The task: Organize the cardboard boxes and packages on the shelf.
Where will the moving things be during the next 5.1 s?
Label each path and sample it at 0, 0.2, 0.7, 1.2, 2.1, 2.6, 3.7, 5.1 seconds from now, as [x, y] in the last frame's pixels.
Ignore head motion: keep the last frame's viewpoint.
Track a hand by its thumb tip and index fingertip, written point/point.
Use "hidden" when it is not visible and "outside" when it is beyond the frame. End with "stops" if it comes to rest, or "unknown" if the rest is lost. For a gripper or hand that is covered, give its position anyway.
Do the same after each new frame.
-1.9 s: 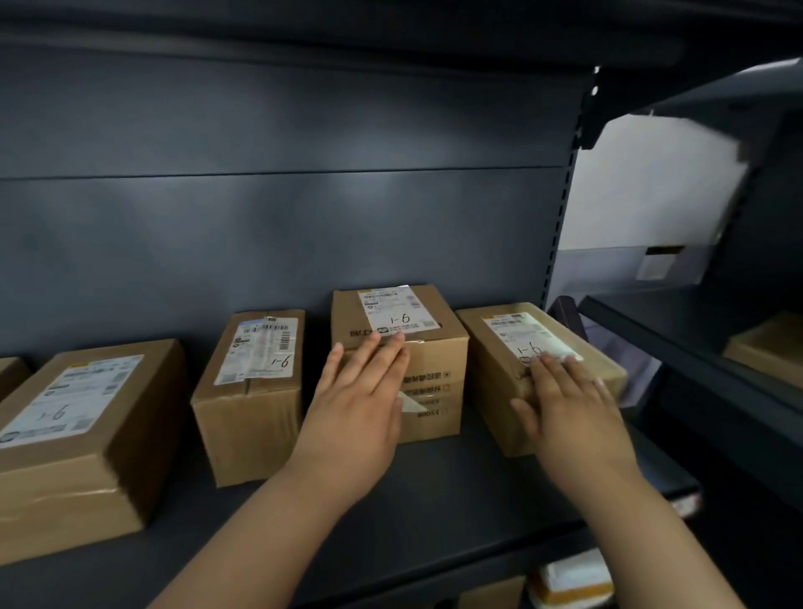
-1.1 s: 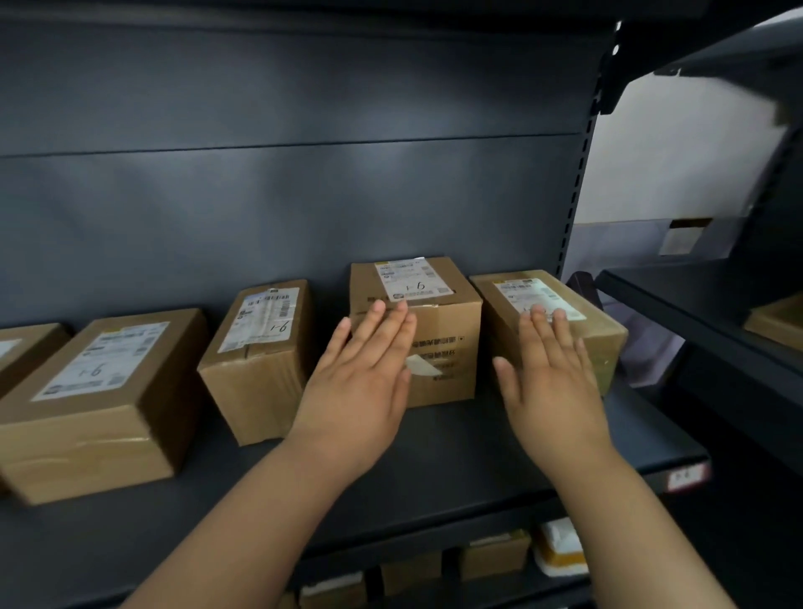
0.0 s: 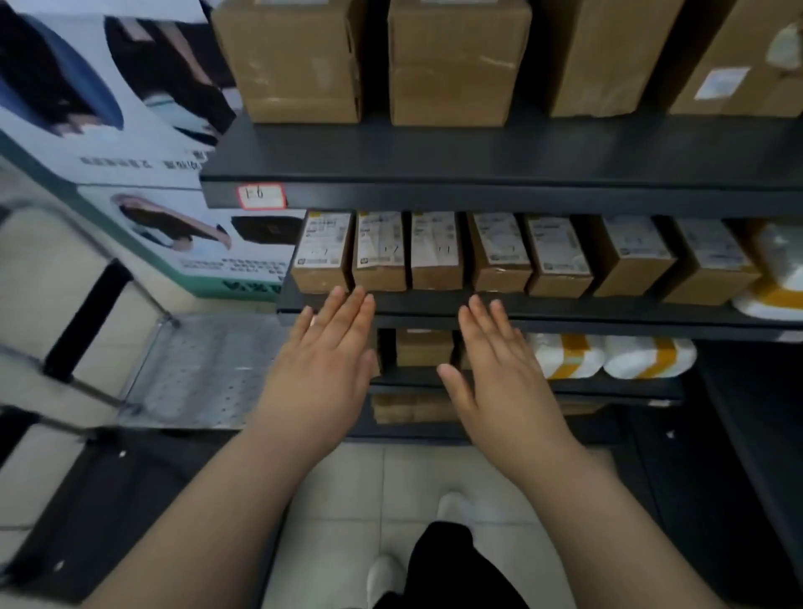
left hand: [368, 349]/[361, 303] [356, 360]/[353, 318] [342, 292]/[332, 249] [337, 276]/[331, 229] [435, 286]/[448, 239] [474, 285]/[484, 242] [563, 278]/[583, 233] [617, 283]/[631, 250]
right hand: [439, 355]/[461, 293] [439, 384]/[458, 329] [380, 297]/[384, 256] [373, 284]/[376, 242] [477, 291]/[489, 251] [493, 277]/[508, 235] [609, 301]/[633, 252] [676, 278]/[699, 241]

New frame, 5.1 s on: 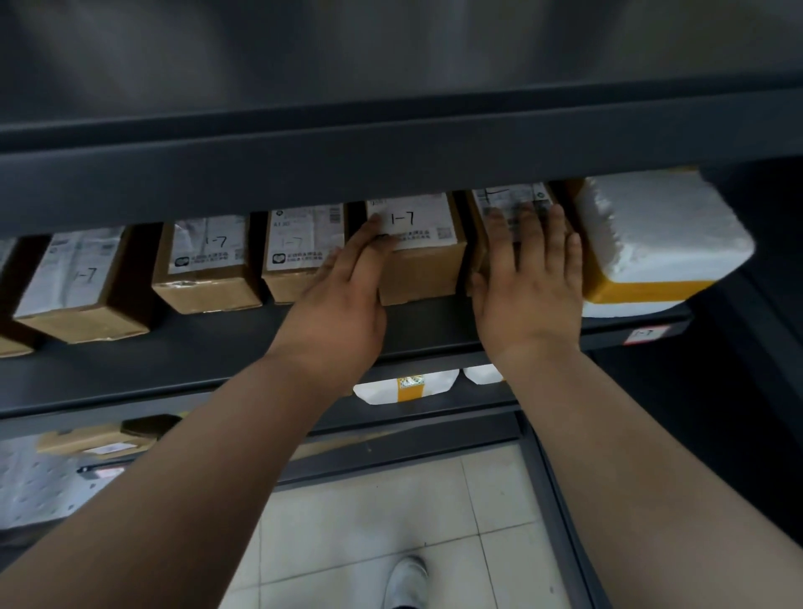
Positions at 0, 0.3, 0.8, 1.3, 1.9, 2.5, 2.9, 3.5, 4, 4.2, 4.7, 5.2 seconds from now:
cardboard box with large handwritten 8: [210, 397] [210, 397] [210, 397] [210, 397] [210, 397] [210, 397] [210, 397] [210, 397] [197, 382] stops
left hand: [370, 297]/[389, 236] [376, 309]/[397, 240] [421, 298]/[449, 219] [414, 301]/[438, 225] [416, 297]/[442, 222] [330, 414]/[346, 340] [75, 542]/[67, 481] [93, 483]/[71, 439] [99, 488]/[100, 433] [106, 471]/[87, 427] [96, 468]/[102, 419] [98, 468]/[100, 419]
right hand: [478, 268]/[502, 205] [501, 281]/[535, 207] [611, 255]/[659, 189] [509, 294]/[515, 222] [517, 277]/[530, 213] [370, 415]/[379, 354] [176, 551]/[203, 485] [199, 427]/[198, 385] [198, 435]/[202, 391] [199, 420]/[191, 377] [200, 441]/[185, 403] [205, 431]/[182, 396]

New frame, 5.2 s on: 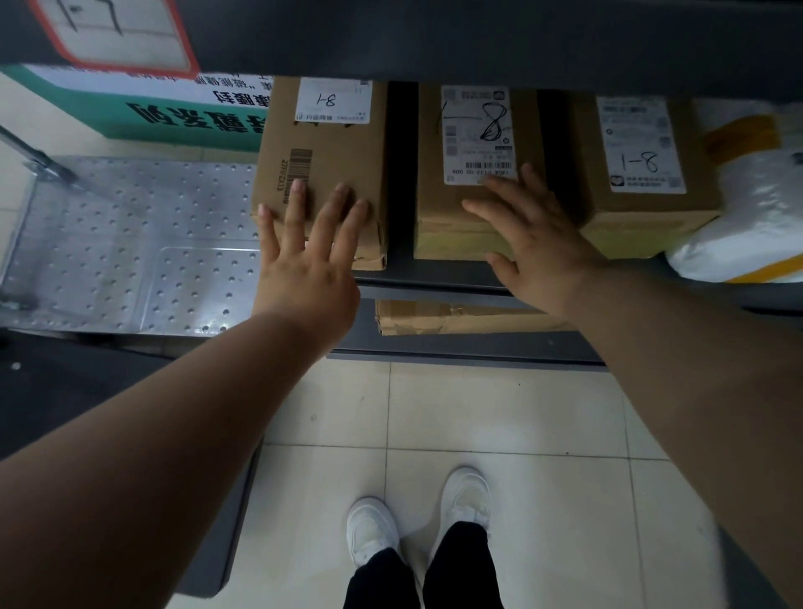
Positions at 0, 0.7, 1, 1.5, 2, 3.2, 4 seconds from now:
left hand: [342, 271]/[351, 198] [495, 257]/[516, 181] [490, 270]/[514, 193] [509, 268]/[543, 191] [603, 260]/[652, 181] [774, 267]/outside [786, 271]/outside
right hand: [490, 254]/[466, 192] [611, 253]/[634, 182] [600, 269]/[623, 195] [724, 250]/outside [752, 224]/[780, 168] outside outside

